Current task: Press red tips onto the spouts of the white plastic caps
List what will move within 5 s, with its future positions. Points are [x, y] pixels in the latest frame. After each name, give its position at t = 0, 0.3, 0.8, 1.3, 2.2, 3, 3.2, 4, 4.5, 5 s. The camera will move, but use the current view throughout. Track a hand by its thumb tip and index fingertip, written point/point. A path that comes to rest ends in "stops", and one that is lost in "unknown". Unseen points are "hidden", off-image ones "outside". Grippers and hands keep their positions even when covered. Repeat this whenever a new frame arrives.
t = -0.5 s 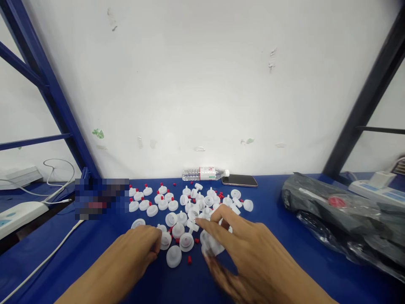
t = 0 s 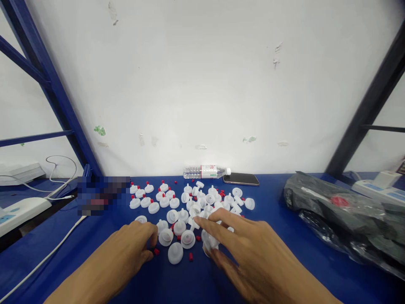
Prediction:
white plastic spout cap: [211, 239] [210, 241] [205, 244] [206, 236] [112, 252] [124, 245] stops
small red tip: [156, 252] [165, 248] [186, 239] [190, 230] hidden [117, 239] stops
white plastic spout cap: hidden hidden hidden hidden [207, 240] [212, 249] [220, 259] [212, 266] [215, 226] [217, 216]
small red tip: [190, 256] [190, 256] [190, 256] [190, 256] [190, 256] [190, 256] [190, 256] [189, 257] [195, 245] [203, 228]
left hand: [143, 251]/[152, 248] [148, 250]/[152, 253] [183, 237]/[186, 243] [186, 230]/[192, 241] [101, 244]/[103, 252] [113, 239]/[120, 239] [124, 228]/[124, 225] [181, 252]/[188, 256] [195, 242]/[201, 250] [204, 230]/[217, 227]
right hand: [216, 246]/[193, 221] [213, 249]/[193, 232] [208, 253]/[190, 233] [211, 240]/[197, 222] [205, 241]/[193, 227] [230, 263]/[208, 246] [229, 268]/[213, 261] [208, 273]/[212, 264] [212, 226]/[211, 226] [219, 215]/[213, 209]

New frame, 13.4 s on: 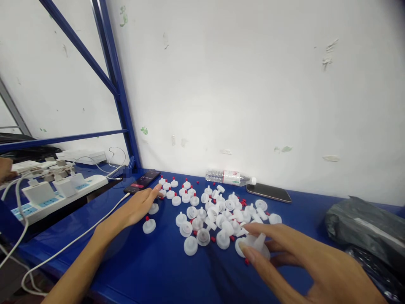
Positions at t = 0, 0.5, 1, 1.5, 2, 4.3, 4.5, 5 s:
white plastic spout cap: [153, 209] [153, 209] [153, 209] [153, 209] hidden [166, 212] [166, 211] [168, 209]
left hand: [161, 185]/[165, 197] [167, 196]/[165, 204] [172, 200]/[168, 205] [156, 216]/[164, 198] [158, 206]/[160, 206] [167, 205]/[165, 208] [167, 205]/[165, 208] [168, 204]/[170, 204]

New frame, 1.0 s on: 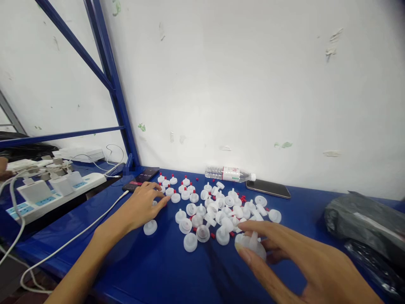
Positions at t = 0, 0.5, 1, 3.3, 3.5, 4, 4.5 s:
white plastic spout cap: [150, 227] [150, 227] [150, 218] hidden hidden hidden [150, 205]
white plastic spout cap: [153, 206] [153, 206] hidden [165, 209] [165, 209] [167, 206] [166, 204]
left hand: [171, 197]/[167, 203] [155, 213]/[162, 196] [157, 203]/[159, 203] [166, 203]/[164, 206] [166, 202]/[164, 205] [167, 202]/[169, 201] [192, 221]/[188, 227]

